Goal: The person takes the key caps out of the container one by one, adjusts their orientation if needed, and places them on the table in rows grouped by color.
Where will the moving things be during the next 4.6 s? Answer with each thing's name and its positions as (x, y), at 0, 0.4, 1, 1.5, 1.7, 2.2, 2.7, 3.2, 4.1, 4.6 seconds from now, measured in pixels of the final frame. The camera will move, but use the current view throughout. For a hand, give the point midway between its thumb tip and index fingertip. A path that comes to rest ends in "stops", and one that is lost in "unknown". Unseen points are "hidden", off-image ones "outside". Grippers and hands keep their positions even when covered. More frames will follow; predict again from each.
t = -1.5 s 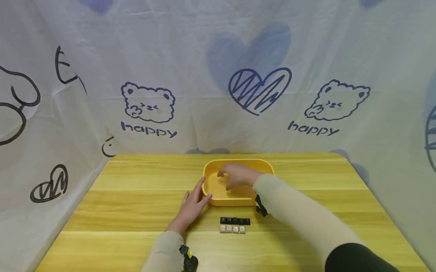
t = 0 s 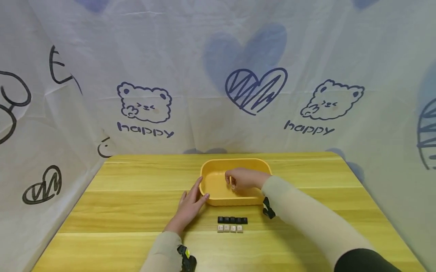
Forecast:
white key cap: (231, 182) (241, 184) (246, 194) (249, 206) (249, 212) (248, 222) (246, 227) stops
right hand: (230, 184) (234, 186) (242, 192) (246, 204) (246, 209) (245, 219) (244, 224) (244, 224) (244, 224) (248, 219)

